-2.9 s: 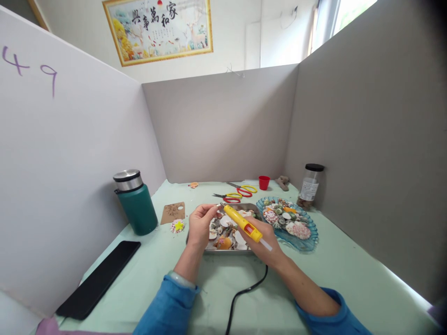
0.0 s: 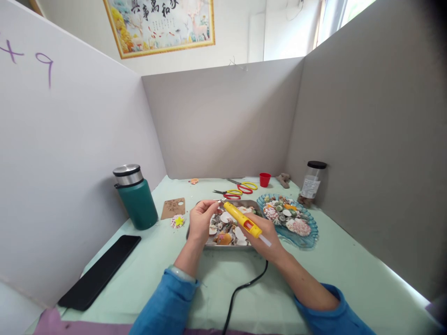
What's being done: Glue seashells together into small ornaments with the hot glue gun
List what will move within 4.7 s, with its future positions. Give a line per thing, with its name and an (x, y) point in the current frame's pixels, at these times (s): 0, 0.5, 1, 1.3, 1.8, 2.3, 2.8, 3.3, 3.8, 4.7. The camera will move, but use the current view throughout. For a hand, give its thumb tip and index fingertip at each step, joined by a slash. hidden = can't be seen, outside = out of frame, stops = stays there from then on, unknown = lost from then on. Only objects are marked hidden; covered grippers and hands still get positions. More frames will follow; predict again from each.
yellow hot glue gun: (243, 220) (237, 227) (234, 237) stops
small white seashell: (219, 201) (212, 199) (213, 201) (213, 200) (217, 202) (224, 205) (227, 207) (228, 207) (227, 206) (226, 204)
small beige patterned seashell: hidden hidden hidden (227, 212) (243, 198) (234, 201) (229, 202) (229, 204) (228, 202) (226, 201)
left hand: (218, 203)/(217, 203) (211, 199)/(209, 200) (212, 200)/(211, 201) (213, 200)/(212, 201) (217, 202)/(215, 203) (222, 206)/(221, 207) (224, 209)/(223, 210) (226, 210)/(225, 211) (224, 207)/(223, 207) (224, 205)/(224, 208)
right hand: (243, 225)/(240, 225) (239, 238)/(241, 232) (235, 215)/(232, 217) (231, 216)/(228, 216) (244, 196)/(242, 197) (236, 198)/(236, 200) (232, 197)/(234, 204) (232, 200)/(234, 207) (236, 197)/(237, 205) (234, 203)/(233, 207)

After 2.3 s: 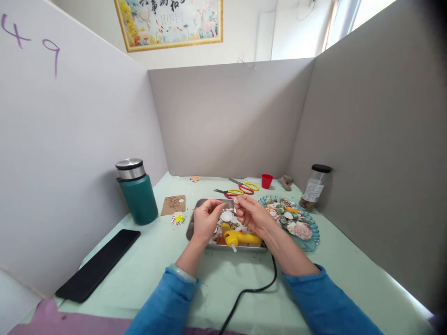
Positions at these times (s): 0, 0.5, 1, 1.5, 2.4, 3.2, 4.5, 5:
small white seashell: (226, 204) (229, 206) (230, 207) (229, 205) (228, 203) (236, 201) (232, 210) (227, 207)
small beige patterned seashell: (236, 200) (232, 201) (231, 203) (230, 202) (229, 200) (236, 199) (232, 207) (228, 205)
left hand: (224, 205)/(223, 206) (226, 208)/(225, 209) (228, 210)/(227, 211) (227, 206)/(224, 207) (226, 205)/(225, 207) (221, 201)/(220, 208) (237, 215)/(233, 206) (233, 212)/(231, 207)
right hand: (239, 198)/(238, 199) (235, 197)/(236, 204) (234, 200)/(236, 207) (239, 197)/(239, 205) (237, 203)/(235, 206) (237, 203)/(238, 207) (236, 207)/(238, 212) (237, 213)/(228, 210)

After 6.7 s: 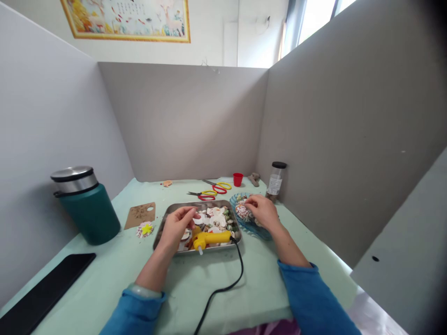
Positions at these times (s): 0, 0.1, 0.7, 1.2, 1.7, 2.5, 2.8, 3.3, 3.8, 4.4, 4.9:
yellow hot glue gun: (207, 239) (207, 239) (207, 239) (207, 239) (207, 239) (206, 238) (202, 238) (229, 200) (224, 203) stops
small white seashell: (244, 204) (247, 206) (260, 203) (264, 201) (262, 202) hidden hidden hidden hidden hidden hidden
small beige patterned seashell: (243, 202) (247, 204) (259, 201) (263, 199) (262, 201) hidden hidden hidden hidden hidden hidden
left hand: (197, 210)/(197, 210) (197, 210)/(197, 211) (196, 210)/(196, 212) (196, 210)/(196, 211) (196, 209)/(195, 211) (179, 200)/(184, 206) (172, 199)/(178, 205) (185, 223)/(187, 224) (184, 230)/(187, 223) (187, 227)/(193, 219) (183, 232)/(186, 232)
right hand: (246, 204)/(244, 206) (251, 207)/(249, 209) (263, 203)/(261, 203) (265, 203)/(264, 203) (265, 203)/(263, 203) (220, 240)/(218, 232) (212, 237)/(207, 230) (220, 211)/(218, 207) (217, 215)/(214, 211) stops

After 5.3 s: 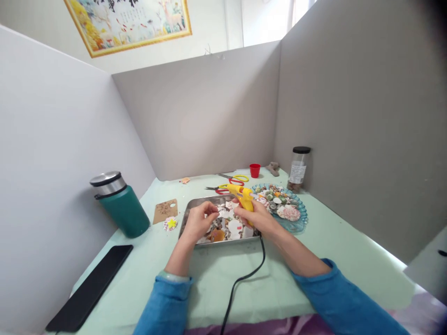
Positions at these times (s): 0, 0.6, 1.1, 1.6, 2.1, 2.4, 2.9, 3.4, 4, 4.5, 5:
yellow hot glue gun: (242, 195) (243, 194) (242, 195) (233, 211) (234, 213) (233, 214) stops
small white seashell: (217, 213) (228, 213) (221, 208) (211, 201) stops
left hand: (216, 214)/(216, 213) (228, 218)/(227, 215) (220, 209)/(220, 210) (209, 203)/(210, 203) (206, 202)/(207, 202) (205, 202)/(207, 203) (205, 202)/(207, 202) (207, 202)/(208, 203) stops
right hand: (234, 209)/(233, 202) (234, 209)/(234, 201) (234, 209)/(232, 200) (232, 221)/(232, 220) (234, 220)/(231, 220) (234, 220)/(232, 223) (235, 222)/(231, 221) (235, 222)/(229, 219) stops

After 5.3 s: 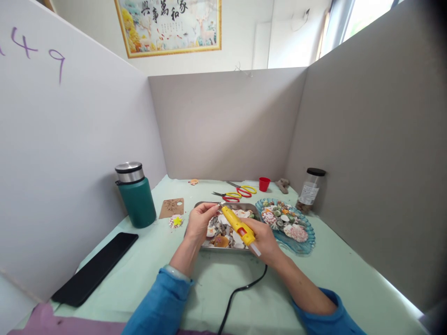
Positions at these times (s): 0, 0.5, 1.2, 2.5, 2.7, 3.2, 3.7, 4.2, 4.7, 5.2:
right hand: (243, 232)/(234, 224) (243, 231)/(235, 223) (244, 231)/(237, 224) (242, 233)/(234, 226) (242, 230)/(235, 225) (244, 230)/(237, 224) (242, 231)/(235, 225) (244, 231)/(238, 227) (243, 231)/(236, 227) (247, 230)/(242, 217)

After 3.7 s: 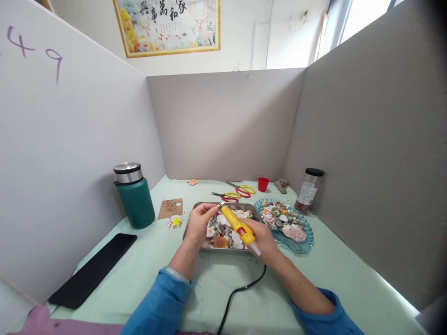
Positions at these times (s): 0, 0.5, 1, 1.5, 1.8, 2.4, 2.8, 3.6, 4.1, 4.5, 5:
yellow hot glue gun: (238, 225) (240, 223) (239, 225) (241, 223) (242, 227) (237, 237) stops
small white seashell: (221, 204) (219, 204) (219, 204) (215, 204) (213, 203) (208, 201) (208, 201) (222, 207) stops
left hand: (218, 208)/(218, 208) (217, 207)/(217, 206) (218, 207)/(217, 207) (214, 205)/(212, 205) (213, 205)/(211, 204) (207, 202)/(205, 202) (209, 202)/(207, 203) (221, 208)/(219, 208) (223, 212)/(222, 211) (223, 213)/(223, 212) (222, 209)/(220, 209)
right hand: (242, 231)/(234, 226) (243, 231)/(237, 227) (242, 232)/(235, 227) (246, 231)/(241, 217) (246, 235)/(246, 228) (219, 230)/(219, 227) (230, 208)/(230, 211) (230, 214)/(228, 214) (230, 215)/(230, 216) (231, 215)/(230, 215) (227, 215)/(230, 210)

